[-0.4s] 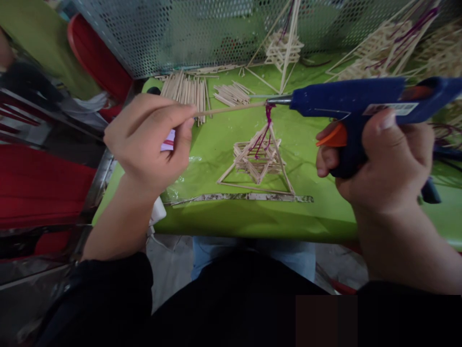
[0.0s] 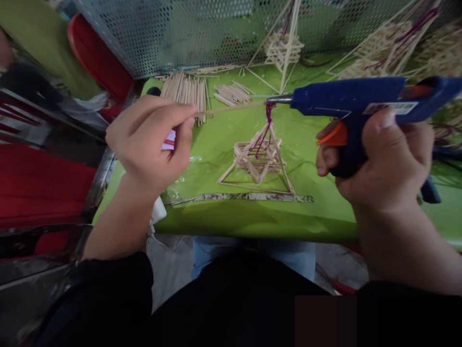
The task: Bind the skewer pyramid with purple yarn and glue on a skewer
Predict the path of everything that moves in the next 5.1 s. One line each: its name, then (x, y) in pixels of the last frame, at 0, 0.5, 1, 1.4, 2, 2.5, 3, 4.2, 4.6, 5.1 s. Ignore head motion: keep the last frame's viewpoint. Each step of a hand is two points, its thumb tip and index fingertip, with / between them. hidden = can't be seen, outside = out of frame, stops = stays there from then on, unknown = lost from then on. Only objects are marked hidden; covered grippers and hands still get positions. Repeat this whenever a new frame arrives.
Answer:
right hand: (380, 103)/(340, 131) (382, 105)/(338, 131) (380, 107)/(339, 128) (383, 107)/(337, 133) (382, 105)/(339, 132) (379, 104)/(338, 131) (370, 99)/(332, 136) (382, 101)/(337, 131) (384, 96)/(337, 131) (382, 102)/(336, 133)

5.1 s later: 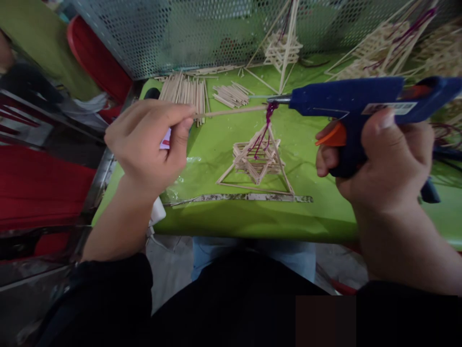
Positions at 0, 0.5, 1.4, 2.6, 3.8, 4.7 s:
blue hot glue gun: (354, 107) (362, 103) (367, 98) hidden hidden hidden
long wooden skewer: (224, 112) (224, 109) (224, 110) (228, 108) (231, 108) (234, 118)
left hand: (187, 123)/(194, 109) (186, 123)/(193, 108) (186, 124)/(202, 107) (196, 123)/(199, 112) (197, 121)/(200, 120) (203, 132)/(202, 134)
right hand: (381, 102)/(335, 133) (390, 97)/(341, 133) (451, 60)/(351, 125) unknown

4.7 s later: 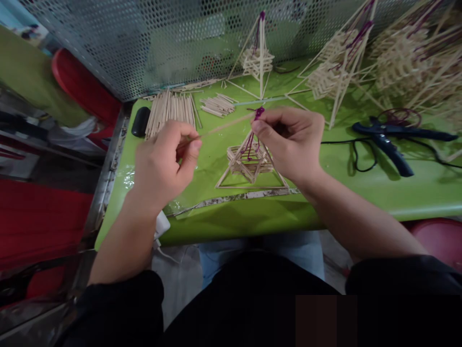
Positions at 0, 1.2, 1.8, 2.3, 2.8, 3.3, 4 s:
left hand: (198, 141)/(197, 142) (201, 145)/(196, 144) (197, 143)/(194, 145) (197, 141)/(190, 145) (198, 143)/(193, 149) (197, 144)/(194, 154) (201, 144)/(197, 156)

